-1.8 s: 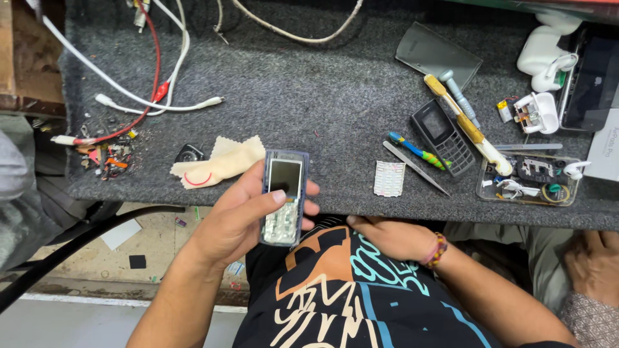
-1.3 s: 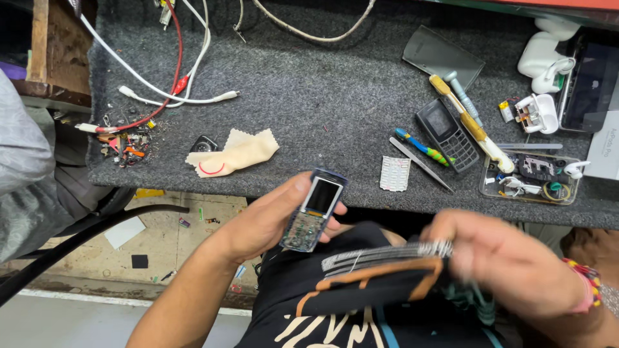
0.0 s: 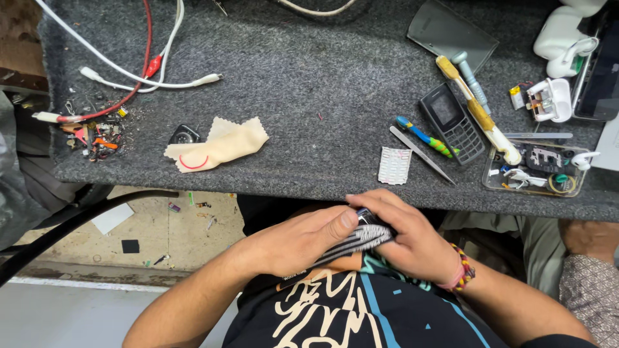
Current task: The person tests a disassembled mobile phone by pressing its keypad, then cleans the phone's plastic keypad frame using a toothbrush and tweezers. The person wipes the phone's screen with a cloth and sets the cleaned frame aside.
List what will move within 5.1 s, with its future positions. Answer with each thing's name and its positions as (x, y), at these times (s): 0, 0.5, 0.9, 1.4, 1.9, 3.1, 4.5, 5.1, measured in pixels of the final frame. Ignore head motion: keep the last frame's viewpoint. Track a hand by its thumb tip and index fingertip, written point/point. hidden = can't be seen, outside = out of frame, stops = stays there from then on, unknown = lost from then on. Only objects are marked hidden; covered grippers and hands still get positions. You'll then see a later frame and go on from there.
disassembled blue phone body: (360, 222) (361, 216) (353, 209) (333, 184) (357, 172) (352, 173) (352, 181) (351, 181)
blue and green toothbrush: (426, 137) (426, 137) (426, 137) (421, 139) (431, 127) (433, 130) (403, 149) (407, 155)
left hand: (350, 216)/(363, 233) (350, 212)/(363, 229) (338, 193)/(358, 213) (341, 164)/(355, 173) (330, 128)/(382, 154) (330, 125)/(380, 130) (345, 134)/(385, 136) (346, 135)/(383, 139)
right hand: (364, 238)/(347, 202) (357, 227)/(350, 197) (385, 222)/(366, 185) (442, 162)/(446, 146) (364, 201)/(386, 144) (437, 151)/(436, 138) (409, 164)/(385, 141) (409, 168)/(389, 148)

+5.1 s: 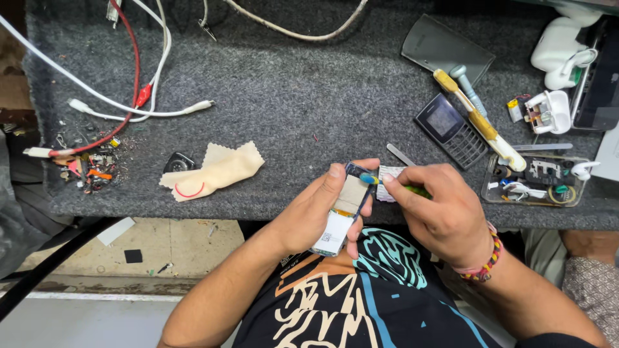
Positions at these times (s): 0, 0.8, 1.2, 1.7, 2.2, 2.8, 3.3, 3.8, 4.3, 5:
disassembled blue phone body: (343, 211) (344, 211) (346, 212) (345, 211) (363, 217) (386, 224) (367, 210) (353, 188) (355, 189) (350, 188)
blue and green toothbrush: (399, 186) (423, 166) (422, 159) (437, 137) (437, 164) (429, 159) (418, 154) stops
left hand: (336, 166)/(376, 165) (332, 161)/(381, 165) (332, 164)/(385, 169) (325, 156)/(383, 167) (393, 296)/(461, 282) (362, 181)/(416, 206) (345, 163)/(399, 166) (319, 148)/(373, 144) (324, 149)/(377, 146) (315, 141)/(374, 139)
right hand: (402, 195)/(380, 178) (415, 180)/(415, 160) (417, 162)/(400, 146) (429, 148)/(425, 131) (428, 173)/(432, 154) (373, 232)/(378, 129) (497, 135)/(483, 122) (373, 240)/(371, 205) (377, 233)/(374, 211) (380, 286)/(361, 266)

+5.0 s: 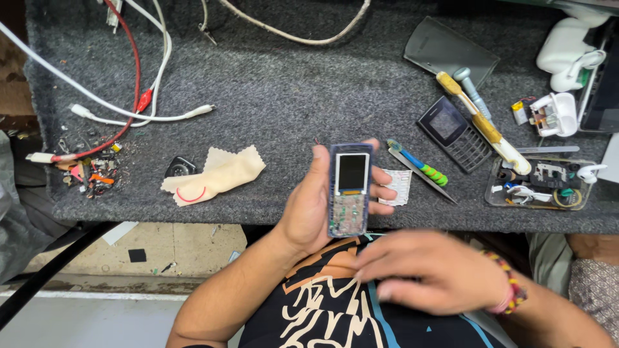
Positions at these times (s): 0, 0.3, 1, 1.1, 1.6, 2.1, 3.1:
disassembled blue phone body: (350, 190) (324, 178) (339, 172) (341, 168) (338, 162) (338, 159) (316, 129)
rubber phone keypad: (396, 188) (396, 188) (396, 188) (396, 188) (396, 188) (395, 181) (402, 166)
yellow and white brush: (483, 123) (483, 123) (491, 115) stops
left hand: (314, 144)/(374, 141) (282, 137)/(343, 124) (295, 146)/(345, 126) (295, 144)/(347, 122) (287, 140)/(341, 116) (287, 139)/(338, 113) (312, 148)/(270, 102)
right hand: (381, 290)/(362, 270) (370, 271)/(352, 233) (444, 160)/(468, 125) (440, 163)/(468, 124) (445, 154)/(467, 128) (385, 190)/(395, 166) (423, 166)/(416, 145)

